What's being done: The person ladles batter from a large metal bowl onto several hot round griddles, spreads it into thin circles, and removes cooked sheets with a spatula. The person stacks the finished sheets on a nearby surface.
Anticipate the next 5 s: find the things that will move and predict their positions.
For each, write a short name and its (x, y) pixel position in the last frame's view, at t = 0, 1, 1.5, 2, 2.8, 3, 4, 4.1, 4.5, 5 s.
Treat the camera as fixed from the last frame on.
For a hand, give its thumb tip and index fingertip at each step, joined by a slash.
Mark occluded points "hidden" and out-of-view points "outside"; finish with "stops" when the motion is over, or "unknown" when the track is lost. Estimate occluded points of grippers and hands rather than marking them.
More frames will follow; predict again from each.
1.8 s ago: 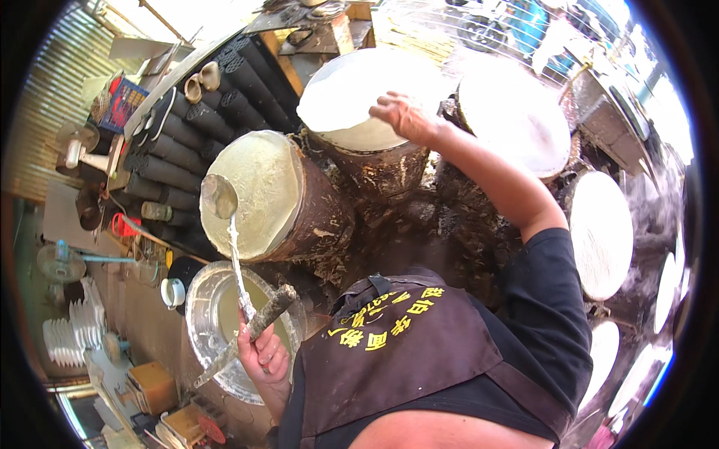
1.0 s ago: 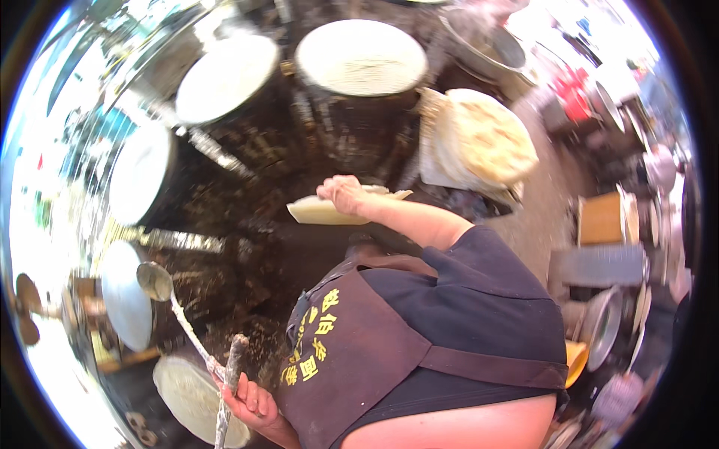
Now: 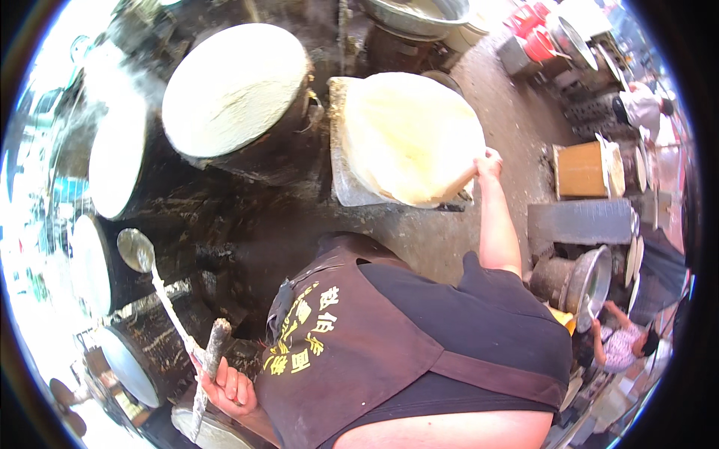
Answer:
long-handled metal ladle: (164, 299) (306, 420) (339, 396) (328, 398) (325, 444) outside (164, 403) (135, 374) (83, 264) (77, 254)
long flat batter-coated spatula: (207, 376) (242, 409) (249, 393) (259, 372) (278, 364) (290, 392) (159, 351) (138, 322) (98, 229) (109, 221)
thin round cooked sheet: (411, 138) hidden hidden hidden hidden hidden (302, 136) stops
left hand: (201, 373)/(193, 350) (335, 406)/(330, 409) (370, 383)/(361, 389) (361, 397)/(345, 401) (372, 426)/(359, 423) outside (196, 421)/(189, 414) (163, 396)/(156, 388) (97, 275)/(101, 274) (90, 276)/(83, 271)
right hand: (476, 153)/(486, 146) (269, 379)/(258, 382) (271, 364)/(266, 365) (280, 347)/(276, 346) (267, 321)/(266, 330) (271, 349)/(274, 362) (186, 319)/(171, 324) (168, 295)/(153, 297) (134, 220)/(121, 216) (139, 223)/(129, 217)

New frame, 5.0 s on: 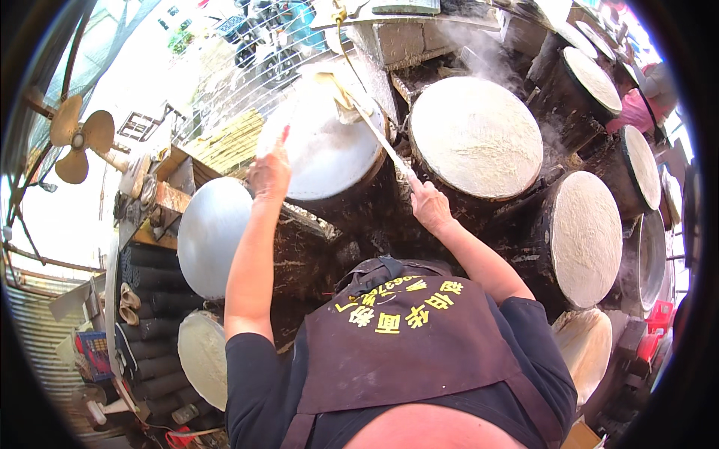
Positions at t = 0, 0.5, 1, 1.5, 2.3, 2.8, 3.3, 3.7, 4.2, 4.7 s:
long-handled metal ladle: (299, 107) (247, 126) (160, 202) (159, 216) (165, 226) (168, 233) (172, 235) (177, 237) (177, 239) (175, 233)
long flat batter-coated spatula: (380, 137) (373, 141) (342, 147) (332, 140) (320, 143) (312, 145) (326, 133) (312, 139) (315, 136) (306, 127)
left hand: (285, 150)/(281, 133) (240, 194)/(243, 176) (186, 288)/(191, 258) (180, 299)/(186, 271) (198, 312)/(200, 282) (210, 321)/(211, 292) (216, 321)/(217, 293) (221, 322)/(225, 293) (226, 329)/(228, 298) (226, 325)/(226, 293)
right hand: (414, 195)/(411, 174) (388, 188)/(387, 168) (360, 182)/(356, 160) (364, 169)/(354, 149) (353, 162)/(337, 148) (350, 157)/(333, 146) (359, 140)/(344, 131) (357, 136)/(341, 132) (363, 119)/(350, 118) (359, 112)/(347, 114)

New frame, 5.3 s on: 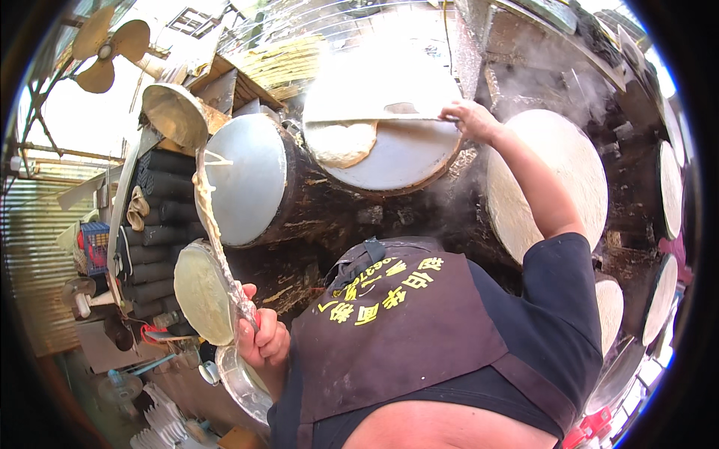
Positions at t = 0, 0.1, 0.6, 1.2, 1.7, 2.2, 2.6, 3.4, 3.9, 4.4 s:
long-handled metal ladle: (204, 200) (212, 190) (176, 193) (202, 196) (234, 177) (303, 130) (337, 146) (395, 157) (278, 101) (205, 165)
long flat batter-coated spatula: (384, 119) (404, 135) (321, 165) (411, 209) (388, 193) (417, 161) (425, 125) (409, 160) (439, 121) (403, 190)
left hand: (235, 321)/(246, 284) (234, 313)/(246, 275) (186, 283)/(203, 250) (192, 266)/(215, 239) (210, 258)/(244, 227) (246, 225)/(290, 199) (281, 214)/(316, 199) (398, 191)/(396, 191) (221, 193)/(269, 159) (216, 212)/(216, 191)
right hand: (463, 122)/(444, 116) (485, 142)/(466, 135) (347, 206)/(344, 187) (414, 245)/(417, 227) (415, 239)/(416, 220) (442, 206)/(442, 187) (432, 155)/(434, 135) (398, 189)/(411, 161) (448, 172)/(444, 144) (408, 224)/(409, 193)

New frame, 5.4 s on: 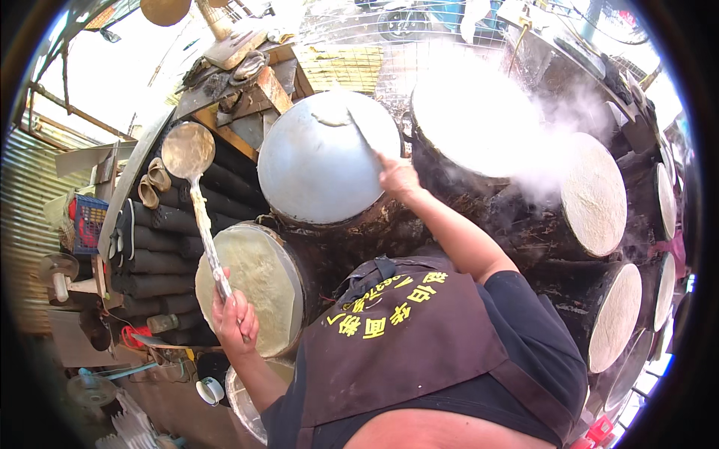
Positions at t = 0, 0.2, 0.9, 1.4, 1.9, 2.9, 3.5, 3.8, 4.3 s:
long-handled metal ladle: (202, 219) (186, 235) (190, 250) (204, 272) (204, 298) (203, 293) (221, 292) (219, 283) (215, 297)
long flat batter-coated spatula: (366, 140) (340, 129) (316, 130) (303, 154) (320, 153) (309, 143) (336, 176) (397, 161) (322, 210)
left hand: (229, 296)/(220, 267) (220, 321)/(219, 288) (251, 355)/(244, 315) (278, 374)/(269, 334) (288, 391)/(278, 355) (292, 393)/(281, 354) (307, 396)/(297, 348) (286, 389)/(286, 344) (254, 389)/(259, 349)
right hand: (388, 169)/(378, 146) (372, 162)/(364, 144) (364, 156)/(344, 144) (360, 161)/(337, 154) (375, 145)/(353, 142) (364, 128)/(349, 132) (392, 144)/(380, 148) (454, 173)/(436, 159) (362, 247)/(353, 229)

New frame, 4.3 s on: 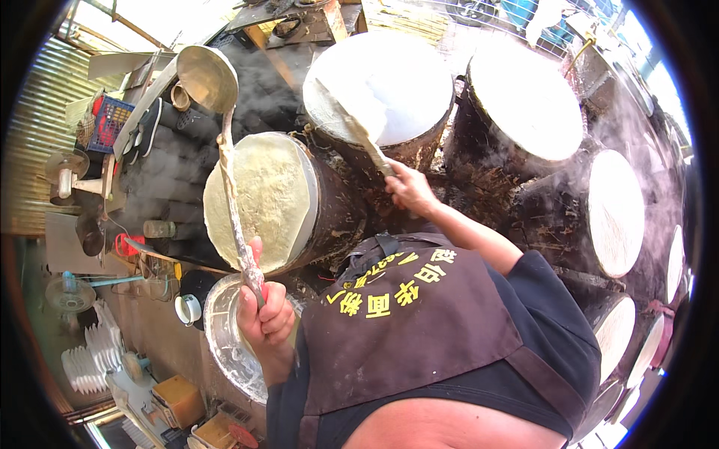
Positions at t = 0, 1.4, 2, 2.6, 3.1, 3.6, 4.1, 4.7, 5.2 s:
long-handled metal ladle: (228, 168) (319, 95) (321, 94) (346, 87) (342, 108) (345, 133) (376, 153) (345, 96) (378, 122)
long flat batter-coated spatula: (359, 132) (422, 86) (402, 74) (443, 64) (407, 77) (396, 102) (415, 100) (440, 127) (416, 149)
left hand: (235, 287)/(255, 244) (295, 241)/(319, 195) (307, 225)/(329, 186) (324, 209)/(347, 176) (323, 223)/(344, 192) (330, 244)/(350, 213) (364, 231)/(374, 209) (356, 139)/(348, 128) (372, 152)/(377, 153)
right hand: (389, 180)/(385, 161) (450, 131)/(444, 114) (444, 118)/(438, 101) (459, 108)/(447, 90) (441, 120)/(431, 108) (434, 130)/(417, 116) (446, 112)/(427, 100) (446, 166)/(445, 143) (433, 186)/(431, 162)

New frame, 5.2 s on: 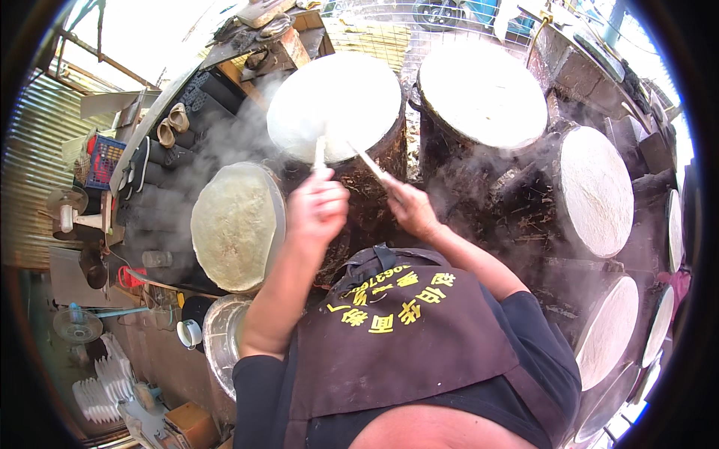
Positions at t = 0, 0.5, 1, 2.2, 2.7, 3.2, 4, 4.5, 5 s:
long-handled metal ladle: (321, 146) (290, 209) (306, 223) (340, 201) (328, 204) (273, 249) (239, 385) (196, 344) (252, 304)
long flat batter-coated spatula: (371, 164) (383, 175) (476, 187) (526, 182) (499, 178) (243, 346) (282, 425) (253, 413) (222, 364)
thin round cooked sheet: (234, 226) (234, 226) (234, 226) (234, 226) (234, 226) (234, 226) (214, 234) (281, 256) (415, 359)
left hand: (320, 174)/(323, 174) (268, 277)/(277, 261) (269, 283)/(284, 267) (300, 275)/(317, 255) (306, 282)/(316, 256) (284, 326)/(290, 298) (269, 418)/(265, 401) (246, 407)/(248, 397) (224, 357)/(237, 371)
right hand: (392, 197)/(386, 174) (415, 209)/(404, 188) (482, 253)/(485, 229) (539, 233)/(536, 208) (507, 220)/(507, 192) (328, 314)/(305, 313) (234, 236)/(234, 236) (326, 273)/(323, 271) (425, 367)/(430, 363)

